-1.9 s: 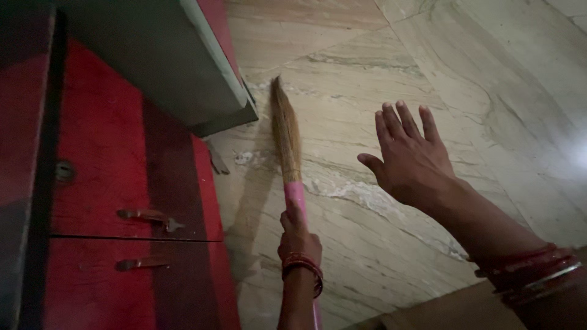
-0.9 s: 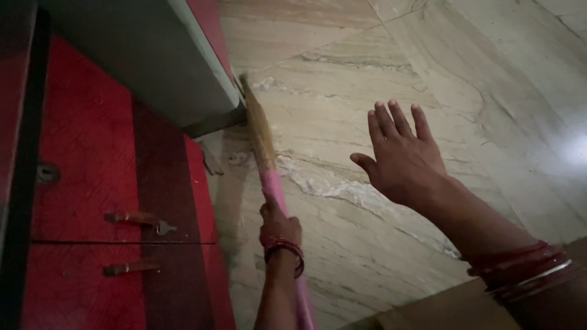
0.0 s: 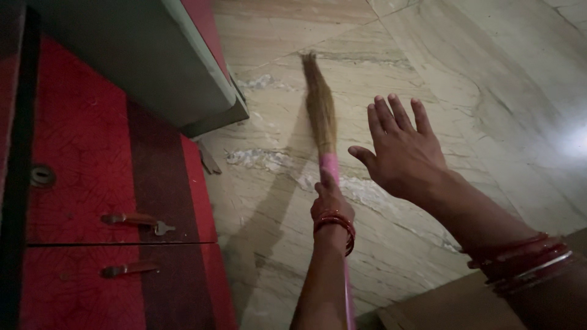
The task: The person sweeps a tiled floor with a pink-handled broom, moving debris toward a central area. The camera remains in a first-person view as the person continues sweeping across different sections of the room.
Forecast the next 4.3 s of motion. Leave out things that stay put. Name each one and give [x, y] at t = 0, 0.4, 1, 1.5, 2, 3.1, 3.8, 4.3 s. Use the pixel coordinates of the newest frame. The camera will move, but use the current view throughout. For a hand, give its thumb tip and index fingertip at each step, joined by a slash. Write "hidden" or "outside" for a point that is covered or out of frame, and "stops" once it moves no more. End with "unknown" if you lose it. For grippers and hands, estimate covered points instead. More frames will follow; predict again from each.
pink-handled grass broom: [328, 163] [282, 153] [321, 152] [291, 148] [324, 142] [290, 132] [315, 122] [322, 128]
left hand: [340, 205]/[319, 169] [297, 189]/[276, 164] [332, 193]/[312, 158] [301, 184]/[281, 153] [331, 187]/[314, 148] [302, 162]/[280, 141] [317, 164]/[308, 128] [327, 167]/[314, 132]
right hand: [353, 149]/[374, 105] [353, 146]/[375, 101] [368, 141]/[381, 103] [379, 127]/[397, 87] [382, 129]/[401, 90] [379, 156]/[400, 115] [390, 168]/[412, 133] [384, 153]/[407, 120]

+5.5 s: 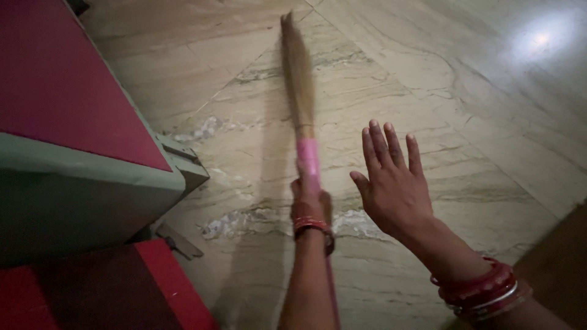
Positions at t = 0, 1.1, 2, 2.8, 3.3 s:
pink-handled grass broom: [307, 149] [240, 151] [225, 152] [228, 122] [278, 95]
left hand: [319, 193]/[296, 160] [269, 183]/[242, 174] [257, 178]/[231, 179] [260, 151]/[237, 157] [298, 131]/[273, 114]
right hand: [354, 173]/[370, 130] [343, 137]/[356, 93] [346, 111]/[357, 71] [346, 78]/[360, 39] [323, 78]/[339, 42]

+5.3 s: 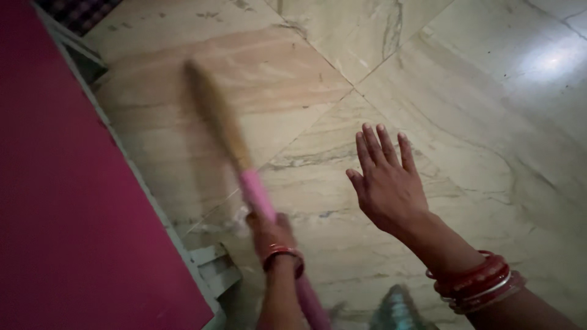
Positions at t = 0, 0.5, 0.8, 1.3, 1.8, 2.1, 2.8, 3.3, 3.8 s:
pink-handled grass broom: [251, 181] [287, 155] [260, 155] [288, 141] [255, 131] [243, 121] [208, 129] [273, 95] [202, 144]
left hand: [283, 215]/[262, 211] [311, 190]/[281, 172] [290, 188]/[254, 169] [309, 178]/[277, 157] [281, 162]/[250, 151] [268, 156]/[236, 139] [239, 155]/[204, 143] [287, 132]/[258, 112] [226, 163]/[218, 171]
right hand: [352, 171]/[363, 133] [368, 146]/[378, 109] [375, 135]/[386, 100] [370, 130]/[379, 95] [348, 110]/[357, 77] [334, 96]/[340, 61] [314, 87]/[320, 55] [315, 88]/[317, 53] [331, 90]/[337, 57]

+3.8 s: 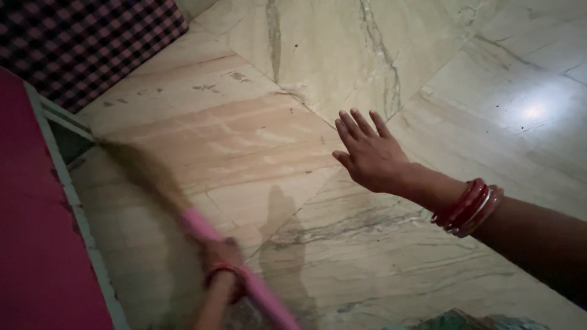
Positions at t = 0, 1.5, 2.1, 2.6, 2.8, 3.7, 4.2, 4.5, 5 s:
pink-handled grass broom: [193, 219] [172, 189] [256, 168] [314, 188] [294, 182] [267, 189] [354, 146] [226, 161] [349, 120]
left hand: [219, 241]/[210, 250] [200, 206]/[179, 206] [273, 206]/[246, 199] [328, 229]/[310, 222] [309, 222]/[284, 203] [299, 222]/[265, 206] [360, 180]/[344, 171] [251, 183]/[222, 171] [351, 152]/[334, 135]
right hand: [337, 153]/[340, 119] [364, 137]/[370, 104] [366, 135]/[373, 102] [364, 130]/[371, 96] [376, 128]/[383, 95] [385, 125]/[393, 94] [387, 122]/[396, 91] [383, 116]/[393, 84] [393, 100]/[408, 67]

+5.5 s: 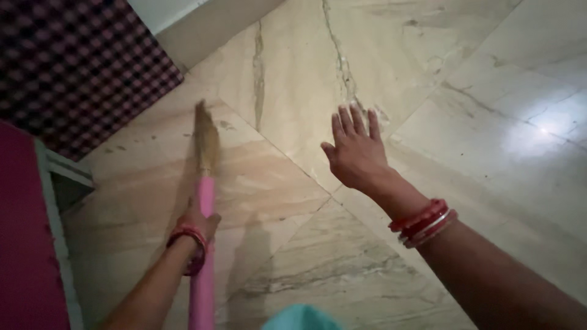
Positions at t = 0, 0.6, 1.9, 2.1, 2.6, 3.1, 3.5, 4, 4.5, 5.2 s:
pink-handled grass broom: [206, 189] [255, 173] [241, 165] [258, 156] [169, 181] [255, 157] [176, 181] [271, 154] [222, 172] [183, 173]
left hand: [218, 216]/[201, 197] [252, 202]/[241, 184] [236, 197]/[228, 170] [252, 185]/[245, 157] [189, 201]/[171, 193] [251, 195]/[236, 179] [191, 208]/[179, 207] [262, 184]/[253, 184] [230, 202]/[225, 211] [198, 197]/[186, 196]
right hand: [326, 143]/[338, 113] [317, 152]/[325, 125] [345, 154]/[353, 125] [337, 155]/[345, 129] [337, 142]/[347, 117] [315, 131]/[326, 105] [334, 135]/[347, 108] [313, 124]/[326, 98] [329, 118]/[344, 94] [334, 125]/[347, 100]

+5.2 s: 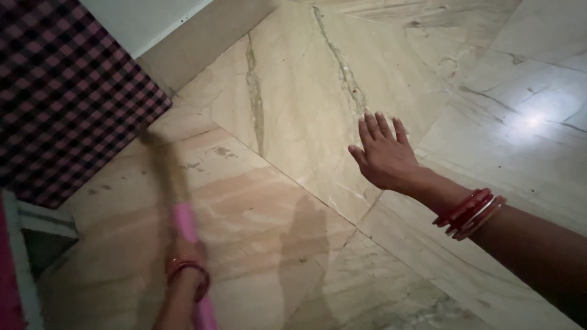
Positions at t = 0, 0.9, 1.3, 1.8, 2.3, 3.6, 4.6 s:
pink-handled grass broom: [182, 215] [181, 228] [279, 182] [258, 192] [213, 190] [268, 151] [232, 142]
left hand: [201, 241]/[188, 240] [202, 251]/[193, 260] [279, 220]/[262, 205] [264, 221]/[251, 217] [227, 223]/[205, 204] [267, 189]/[253, 165] [240, 171]/[226, 174]
right hand: [352, 149]/[363, 120] [344, 159]/[355, 131] [344, 157]/[354, 130] [346, 149]/[359, 121] [347, 138]/[363, 111] [306, 108]/[320, 79] [344, 116]/[358, 88]

